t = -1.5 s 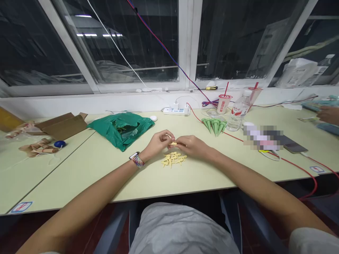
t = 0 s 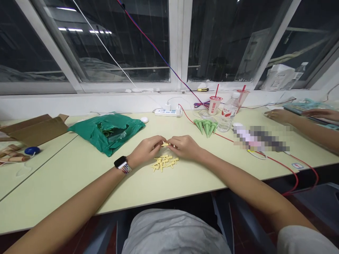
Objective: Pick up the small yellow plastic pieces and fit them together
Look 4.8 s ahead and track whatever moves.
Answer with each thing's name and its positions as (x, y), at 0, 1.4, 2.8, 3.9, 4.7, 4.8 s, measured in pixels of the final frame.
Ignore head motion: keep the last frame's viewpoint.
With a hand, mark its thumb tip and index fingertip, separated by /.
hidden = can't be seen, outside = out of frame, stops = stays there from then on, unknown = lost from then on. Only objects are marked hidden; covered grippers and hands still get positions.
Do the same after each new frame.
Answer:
small yellow plastic piece: (166, 145) (168, 142) (177, 140) (182, 139) stops
small yellow plastic peg: (163, 145) (164, 142) (157, 140) (154, 140) hidden hidden
left hand: (160, 144)/(166, 144) (165, 144)/(164, 146) (156, 140)/(155, 142) (154, 140)/(155, 142) (151, 140)/(152, 141) (151, 140)/(152, 141)
right hand: (168, 147)/(167, 146) (169, 144)/(168, 144) (179, 140)/(177, 140) (184, 139)/(182, 140) (187, 137)/(184, 139) (187, 138)/(185, 139)

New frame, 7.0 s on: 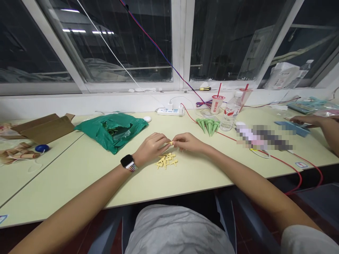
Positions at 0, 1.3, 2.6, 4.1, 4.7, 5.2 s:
small yellow plastic piece: (172, 143) (173, 142) (173, 142) (187, 138) hidden hidden
left hand: (170, 145)/(170, 145) (168, 142)/(167, 146) (170, 145)/(168, 147) (154, 134)/(155, 134) (157, 138)/(157, 139) (157, 136)/(158, 136)
right hand: (172, 144)/(173, 148) (172, 144)/(171, 144) (173, 144)/(172, 145) (191, 139)/(190, 140) (176, 152)/(175, 152) (176, 150)/(176, 149)

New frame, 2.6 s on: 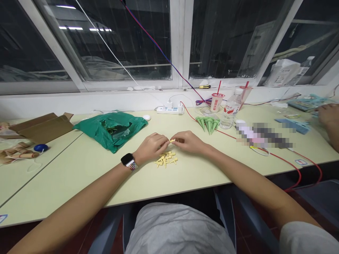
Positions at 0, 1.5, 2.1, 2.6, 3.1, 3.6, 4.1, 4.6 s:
small yellow plastic piece: (173, 140) (187, 136) hidden hidden hidden hidden hidden hidden
small yellow plastic piece: hidden hidden hidden (173, 147) (171, 142) (171, 145) (168, 146) (168, 139)
left hand: (169, 144)/(167, 146) (154, 132)/(154, 133) (156, 136)/(156, 138) (156, 134)/(157, 135) (170, 145)/(169, 143) (169, 144)/(167, 147) (167, 141)/(161, 150) (169, 141)/(170, 141)
right hand: (173, 143)/(171, 144) (191, 138)/(190, 138) (175, 150)/(174, 151) (176, 149)/(175, 148) (170, 143)/(173, 141) (169, 143)/(173, 143) (168, 148)/(170, 145) (169, 140)/(172, 139)

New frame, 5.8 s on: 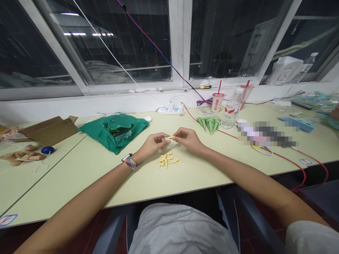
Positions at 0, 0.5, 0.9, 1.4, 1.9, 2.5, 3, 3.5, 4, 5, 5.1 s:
small yellow plastic piece: (173, 138) (173, 138) (178, 134) (179, 143) (183, 142) hidden hidden (191, 137) (191, 137) hidden hidden
small yellow plastic peg: (168, 138) (168, 138) (163, 134) (156, 134) (156, 133) hidden hidden hidden hidden hidden hidden
left hand: (171, 141)/(172, 139) (169, 135)/(167, 147) (163, 132)/(162, 138) (155, 134)/(155, 136) (156, 137)/(157, 133) (157, 138)/(157, 140) (156, 139)/(157, 140) (157, 136)/(158, 138) (156, 136)/(158, 138) (149, 129)/(155, 130) (151, 129)/(156, 131)
right hand: (172, 138)/(174, 138) (171, 139)/(174, 138) (176, 136)/(178, 135) (181, 144)/(179, 145) (185, 144)/(185, 144) (193, 140)/(191, 140) (192, 139)/(191, 140) (195, 136)/(194, 136) (195, 138)/(194, 138) (174, 151)/(172, 152) (175, 147)/(173, 147)

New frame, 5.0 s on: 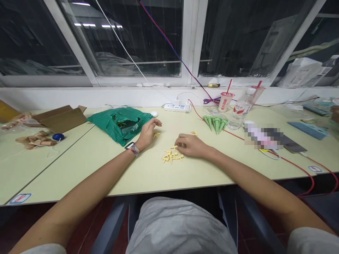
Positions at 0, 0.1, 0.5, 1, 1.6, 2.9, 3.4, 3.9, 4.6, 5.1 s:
small yellow plastic piece: (174, 147) (175, 143) (177, 138) (178, 139) (178, 138) (182, 136) (194, 141) (195, 136) (197, 136) (194, 135)
small yellow plastic peg: hidden hidden hidden hidden hidden (170, 132) (158, 134) hidden hidden hidden
left hand: (155, 124)/(160, 125) (156, 124)/(161, 126) (176, 141)/(178, 137) (177, 138)/(175, 140) (176, 136)/(174, 140) (169, 132)/(168, 134) (157, 131)/(154, 136) (157, 133)/(152, 136) (165, 135)/(165, 135) (164, 134)/(165, 135)
right hand: (178, 147)/(176, 148) (179, 143)/(178, 143) (179, 137)/(178, 139) (179, 140)/(179, 141) (180, 139)/(180, 139) (183, 138)/(182, 137) (197, 143)/(197, 142) (199, 139)/(198, 140) (204, 139)/(202, 138) (201, 137)/(199, 136)

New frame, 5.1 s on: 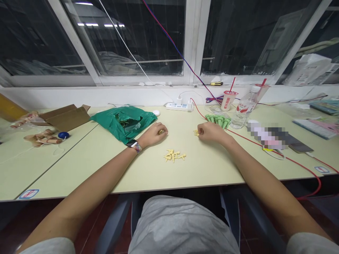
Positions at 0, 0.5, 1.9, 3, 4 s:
small yellow plastic piece: hidden (172, 151) (180, 137) stops
left hand: (167, 133)/(167, 134) (167, 133)/(167, 134) (178, 138)/(179, 139) (178, 135)/(175, 139) (176, 136)/(173, 140)
right hand: (203, 136)/(202, 135) (179, 149)/(171, 154) (181, 137)/(178, 137) (181, 138)/(178, 139) (182, 137)/(182, 138)

